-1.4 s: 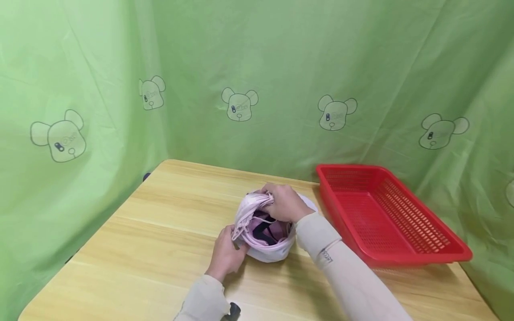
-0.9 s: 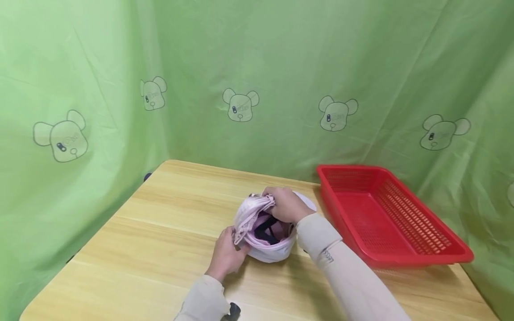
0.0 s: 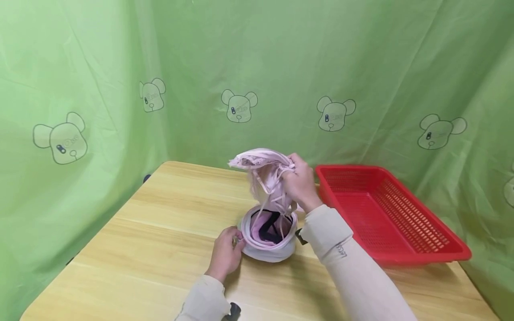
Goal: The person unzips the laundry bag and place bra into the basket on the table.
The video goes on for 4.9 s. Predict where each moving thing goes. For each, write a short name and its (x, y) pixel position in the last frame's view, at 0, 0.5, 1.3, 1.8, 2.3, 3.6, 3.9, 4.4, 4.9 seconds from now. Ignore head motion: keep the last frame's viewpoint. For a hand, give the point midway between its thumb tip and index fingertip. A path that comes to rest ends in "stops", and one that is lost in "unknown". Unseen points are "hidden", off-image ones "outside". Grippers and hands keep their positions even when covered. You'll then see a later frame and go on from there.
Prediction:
pale pink satin bra: (266, 171) (275, 163) (278, 158) (286, 146) (295, 131) (295, 143) (310, 132) (336, 129) (354, 140)
left hand: (257, 238) (257, 240) (261, 237) (259, 244) (259, 245) (254, 248) (253, 240) stops
right hand: (295, 169) (303, 162) (307, 154) unknown

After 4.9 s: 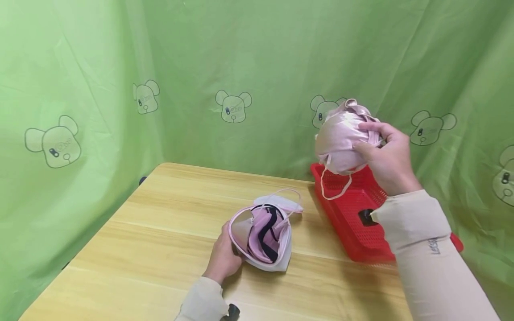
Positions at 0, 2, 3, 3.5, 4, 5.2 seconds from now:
pale pink satin bra: (345, 138) (369, 192) (360, 222) stops
left hand: (251, 238) (254, 237) (254, 237) (254, 237) (253, 236) (256, 224)
right hand: (366, 134) (390, 180) (380, 179) (320, 171) unknown

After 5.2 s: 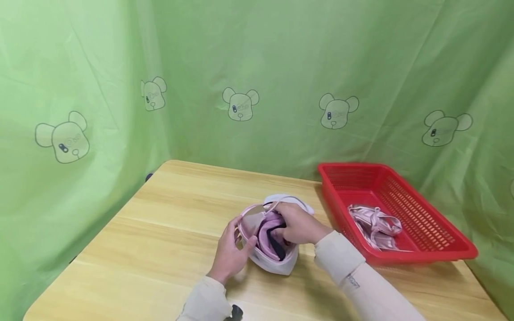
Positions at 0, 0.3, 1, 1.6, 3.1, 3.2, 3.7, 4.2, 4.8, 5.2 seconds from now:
purple bra with black trim: (272, 235) (273, 235) (273, 228) (279, 222) (300, 190) (304, 187) (315, 181) (330, 175) (348, 171) (362, 173)
right hand: (282, 222) (286, 224) (294, 216) (302, 210) (328, 181) (331, 179) (345, 175) (358, 171) (377, 170) (389, 170)

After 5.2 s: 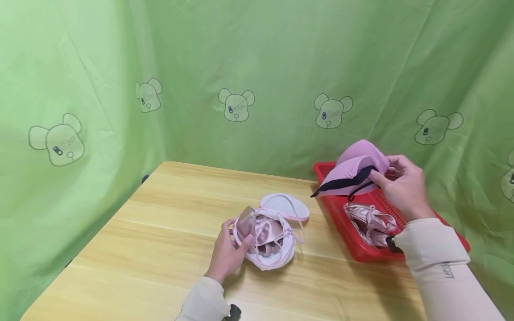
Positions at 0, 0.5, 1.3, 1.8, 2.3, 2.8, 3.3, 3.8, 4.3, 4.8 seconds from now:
purple bra with black trim: (356, 170) (365, 172) (374, 178) (376, 181) (369, 185) (354, 192) stops
right hand: (383, 168) (394, 170) (405, 175) (408, 179) (414, 179) (411, 180) (386, 176) (337, 174) (276, 192) (262, 216)

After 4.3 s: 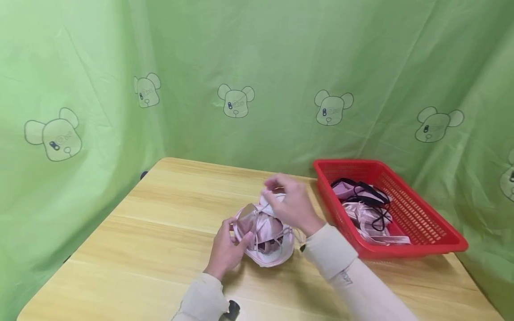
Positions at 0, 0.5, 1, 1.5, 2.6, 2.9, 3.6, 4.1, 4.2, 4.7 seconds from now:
champagne pink satin bra: (263, 230) (261, 233) (258, 228) (260, 229) (264, 227) (267, 225) (272, 215) (282, 205) (285, 202) (299, 189)
right hand: (276, 189) (262, 214) (273, 223) (270, 221) (279, 209) (283, 205) (289, 195) (300, 185) (303, 183) (317, 172)

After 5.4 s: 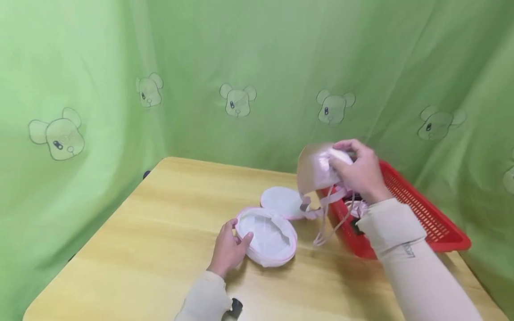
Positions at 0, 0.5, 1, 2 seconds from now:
champagne pink satin bra: (320, 169) (338, 155) (355, 145) (391, 151)
right hand: (342, 153) (364, 144) (382, 137) (414, 145)

